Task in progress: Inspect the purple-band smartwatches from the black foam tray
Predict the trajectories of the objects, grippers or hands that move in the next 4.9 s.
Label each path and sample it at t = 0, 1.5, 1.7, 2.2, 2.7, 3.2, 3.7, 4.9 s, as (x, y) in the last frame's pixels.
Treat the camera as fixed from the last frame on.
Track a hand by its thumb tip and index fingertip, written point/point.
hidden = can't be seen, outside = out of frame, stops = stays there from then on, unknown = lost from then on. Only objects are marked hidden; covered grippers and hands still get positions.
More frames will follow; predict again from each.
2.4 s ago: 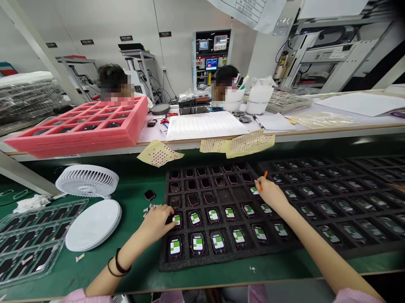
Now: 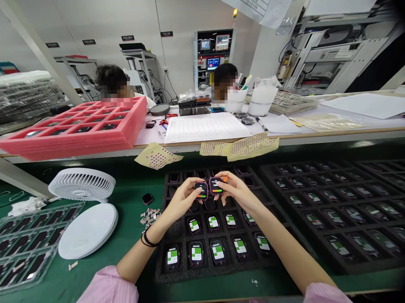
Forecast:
left hand: (203, 187)/(205, 183) (199, 184)/(199, 177) (198, 183)/(199, 176) (200, 186)/(198, 179) (200, 182)/(201, 184) (202, 190)/(202, 177) (201, 184)/(199, 186) (201, 186)/(199, 178)

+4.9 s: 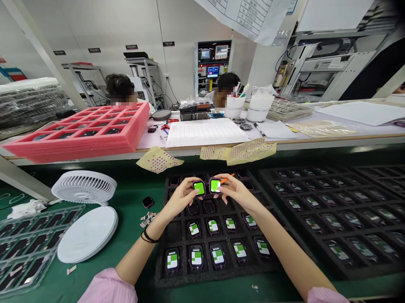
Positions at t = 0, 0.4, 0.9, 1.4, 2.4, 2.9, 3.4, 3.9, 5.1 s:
purple smartwatch: (199, 189) (196, 189) (196, 186) (196, 185) (196, 186) (199, 191) (203, 202) (205, 207) (204, 201)
purple smartwatch: (215, 186) (219, 186) (215, 185) (219, 186) (217, 186) (214, 190) (210, 200) (212, 206) (210, 200)
thin orange stick tool: (225, 179) (225, 180) (224, 179) (225, 179) (224, 181) (224, 182) (219, 189) (217, 195) (254, 198)
left hand: (201, 189)/(200, 181) (204, 194)/(198, 184) (199, 184)/(198, 179) (200, 186)/(197, 179) (204, 196)/(198, 178) (206, 200)/(203, 182) (211, 209)/(212, 192) (215, 215)/(216, 196) (213, 211)/(208, 189)
right hand: (217, 187)/(214, 178) (214, 192)/(216, 180) (217, 189)/(214, 177) (216, 190)/(216, 179) (214, 193)/(213, 179) (215, 185)/(211, 181) (208, 205)/(204, 188) (211, 211)/(205, 194) (255, 195)/(236, 202)

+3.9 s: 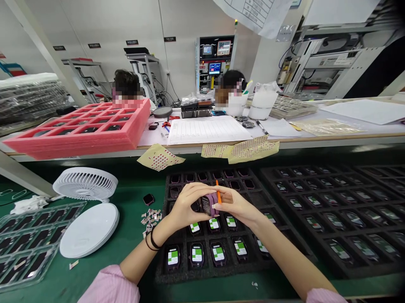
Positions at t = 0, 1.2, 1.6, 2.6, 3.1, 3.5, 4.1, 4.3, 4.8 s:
purple smartwatch: (206, 205) (205, 199) (205, 197) (204, 196) (206, 193) (203, 189) (198, 185) (198, 185) (202, 188)
purple smartwatch: (213, 204) (211, 198) (212, 197) (212, 194) (213, 191) (215, 189) (221, 190) (220, 189) (222, 186)
thin orange stick tool: (218, 193) (257, 197) (258, 200) (225, 190) (226, 187) (229, 185) (235, 183) (236, 182) (240, 182)
left hand: (216, 213)/(217, 194) (214, 209)/(210, 187) (214, 208)/(210, 186) (209, 202)/(209, 186) (212, 203)/(209, 183) (208, 198)/(203, 180) (203, 193)/(198, 178) (203, 193)/(199, 178) (207, 196)/(203, 178)
right hand: (212, 209)/(206, 192) (258, 194)/(238, 201) (248, 195)/(232, 202) (207, 202)/(222, 197) (213, 195)/(227, 195) (217, 188)/(229, 192) (222, 182)/(235, 189) (225, 178)/(234, 188) (224, 185)/(239, 190)

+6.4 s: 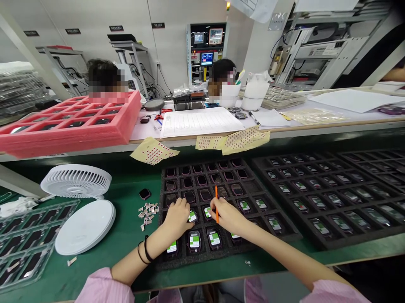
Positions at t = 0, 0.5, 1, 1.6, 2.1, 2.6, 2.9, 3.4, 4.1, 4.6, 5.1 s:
purple smartwatch: (192, 216) (190, 202) (193, 173) (192, 177) (193, 176) (196, 175) (194, 174) (192, 173) (193, 174) (194, 181) (196, 176)
purple smartwatch: (208, 213) (206, 213) (209, 174) (207, 177) (210, 177) (212, 176) (210, 177) (208, 177) (209, 176) (214, 180) (211, 178)
thin orange stick tool: (216, 205) (212, 204) (219, 169) stops
left hand: (191, 223)/(190, 213) (193, 211)/(187, 197) (197, 176)/(195, 165) (199, 177)/(197, 171) (196, 174)/(197, 169) (194, 174)/(202, 168) (196, 177)/(197, 165) (194, 173)/(195, 166) (200, 181)/(197, 167) (196, 173)/(200, 176) (201, 183)/(199, 169)
right hand: (212, 211)/(211, 212) (204, 204)/(199, 204) (209, 176)/(206, 169) (210, 177)/(205, 172) (212, 173)/(208, 172) (215, 172)/(208, 172) (212, 177)/(207, 171) (209, 183)/(206, 172) (208, 184)/(206, 172) (211, 174)/(209, 176) (210, 178)/(208, 172)

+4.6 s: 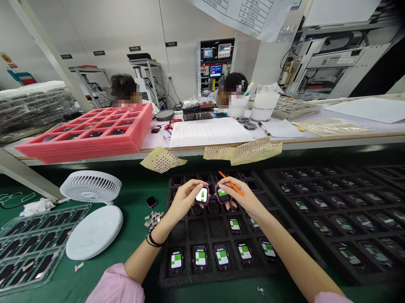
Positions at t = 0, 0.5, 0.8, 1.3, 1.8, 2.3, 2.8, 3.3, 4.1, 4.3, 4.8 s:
purple smartwatch: (202, 194) (204, 188) (203, 188) (200, 195) (201, 188) (201, 188) (201, 187) (200, 187) stops
left hand: (204, 184)/(208, 187) (209, 194)/(207, 180) (204, 186)/(206, 179) (206, 187)/(205, 186) (209, 194)/(205, 181) (208, 193)/(205, 182) (208, 193)/(205, 181) (207, 188)/(204, 180) (206, 187)/(204, 180) (206, 188)/(203, 180) (208, 195)/(201, 175)
right hand: (219, 186)/(218, 187) (218, 190)/(216, 184) (220, 185)/(216, 184) (219, 186)/(215, 186) (216, 199)/(213, 185) (219, 185)/(218, 185) (217, 196)/(216, 184) (218, 193)/(218, 183) (222, 181)/(222, 183) (220, 186)/(221, 183) (218, 193)/(219, 183)

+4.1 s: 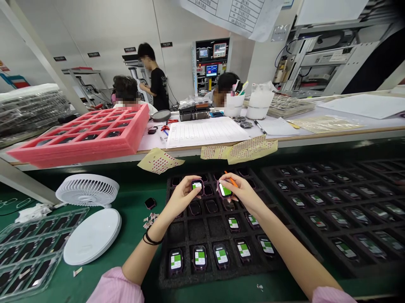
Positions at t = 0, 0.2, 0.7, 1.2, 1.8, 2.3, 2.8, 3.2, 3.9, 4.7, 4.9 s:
purple smartwatch: (197, 187) (197, 187) (195, 185) (197, 185) (208, 197) (206, 200) (208, 203) (207, 203) (203, 198) stops
purple smartwatch: (225, 189) (223, 188) (220, 187) (220, 187) (216, 195) (214, 198) (215, 201) (214, 201) (210, 196) stops
thin orange stick tool: (232, 180) (231, 180) (227, 181) (228, 182) (224, 187) (221, 191) (221, 193) (220, 193) (257, 200) (255, 207) (254, 206)
left hand: (203, 187)/(201, 180) (203, 188)/(201, 180) (205, 195)/(198, 175) (205, 195)/(199, 176) (212, 205)/(212, 186) (212, 205)/(214, 188) (217, 208)/(219, 192) (218, 209)/(218, 192) (213, 207)/(209, 186) stops
right hand: (219, 181)/(219, 183) (217, 186)/(219, 182) (216, 192)/(216, 183) (216, 193)/(216, 182) (215, 185)/(210, 185) (213, 203)/(205, 189) (214, 207)/(205, 191) (211, 206)/(204, 188) (253, 196)/(232, 201) (247, 202)/(228, 207) (246, 202)/(228, 207)

